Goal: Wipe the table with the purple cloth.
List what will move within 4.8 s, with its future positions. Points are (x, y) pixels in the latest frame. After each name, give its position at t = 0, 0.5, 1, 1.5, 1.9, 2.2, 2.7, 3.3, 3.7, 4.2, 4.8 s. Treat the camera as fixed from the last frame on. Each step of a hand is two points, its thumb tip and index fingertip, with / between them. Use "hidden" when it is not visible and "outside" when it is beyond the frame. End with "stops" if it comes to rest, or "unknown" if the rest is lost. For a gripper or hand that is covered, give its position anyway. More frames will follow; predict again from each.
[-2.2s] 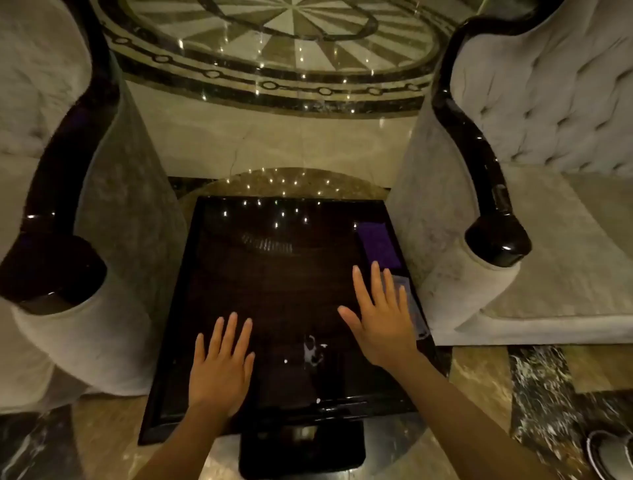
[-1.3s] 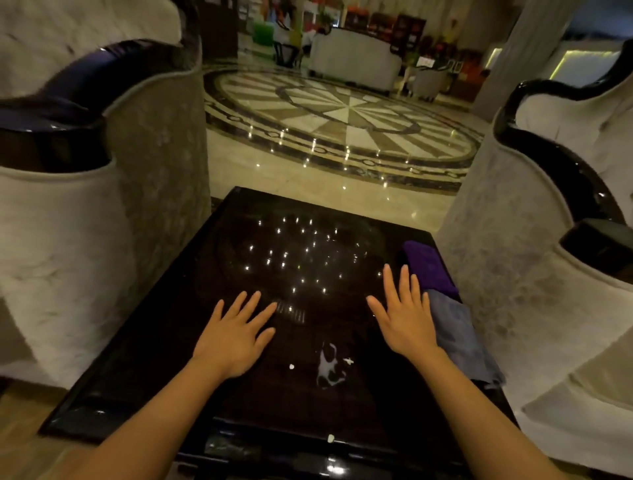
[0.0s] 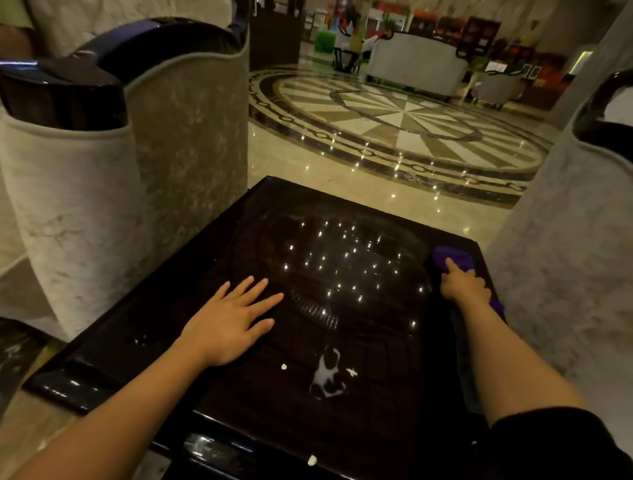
purple cloth: (465, 277) (415, 269) (386, 289) (358, 316) (335, 337) (321, 349) (303, 385) outside (340, 401) (396, 292) (363, 304)
right hand: (444, 279)/(451, 258) (403, 273)/(402, 256) (375, 296)/(372, 275) (349, 326)/(344, 302) (325, 350)/(317, 323) (314, 362)/(305, 335) (297, 400)/(285, 369) outside/(259, 465) (378, 403)/(357, 379) (410, 288)/(419, 273) (343, 306)/(353, 278)

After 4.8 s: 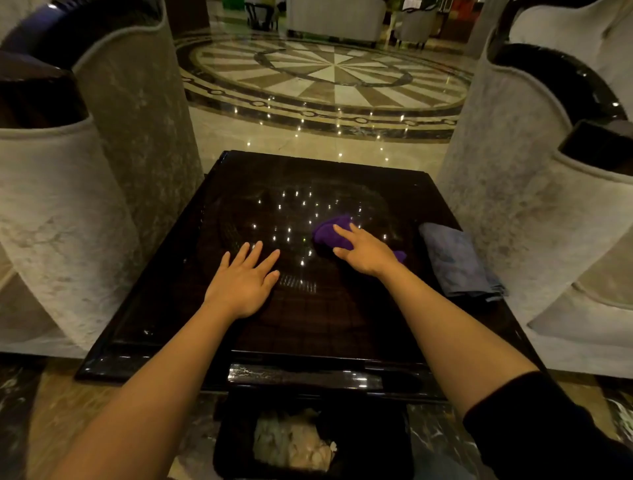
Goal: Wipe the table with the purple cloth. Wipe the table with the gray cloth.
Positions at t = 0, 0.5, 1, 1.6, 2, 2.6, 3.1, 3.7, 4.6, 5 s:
purple cloth: (348, 240) (319, 306) (320, 337) (411, 192) (428, 167) (422, 196) (428, 203) stops
gray cloth: (459, 260) (459, 260) (459, 260) (459, 260) (459, 260) (459, 260) (459, 260) (449, 258) (317, 283) (392, 266)
right hand: (332, 247)/(334, 223) (305, 323)/(290, 292) (313, 323)/(295, 310) (415, 176)/(409, 174) (434, 162)/(440, 154) (401, 205)/(415, 188) (411, 240)/(433, 212) (424, 239)/(432, 220) (275, 260)/(277, 235) (368, 212)/(365, 197)

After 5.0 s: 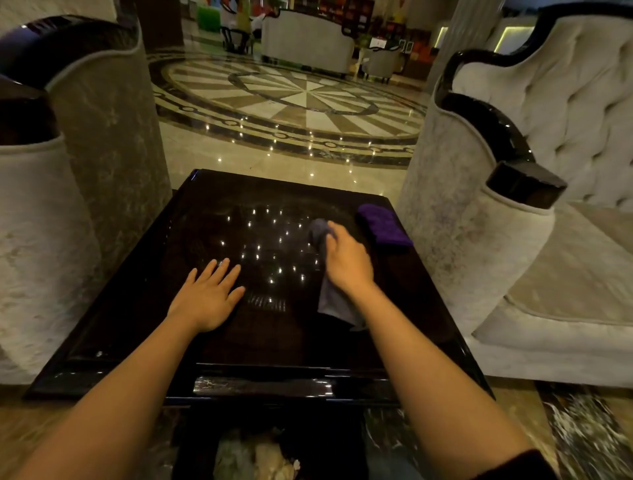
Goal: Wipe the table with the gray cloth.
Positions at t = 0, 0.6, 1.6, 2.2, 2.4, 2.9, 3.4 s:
gray cloth: (336, 277) (387, 315) (275, 342) (237, 356) (267, 306) (404, 263) (395, 274)
left hand: (241, 286)/(237, 261) (240, 286)/(235, 261) (236, 288)/(236, 262) (238, 304)/(236, 261) (238, 286)/(237, 261) stops
right hand: (328, 232)/(326, 219) (366, 306)/(381, 274) (249, 326)/(259, 290) (222, 320)/(241, 289) (267, 281)/(282, 248) (401, 250)/(419, 227) (384, 260)/(392, 248)

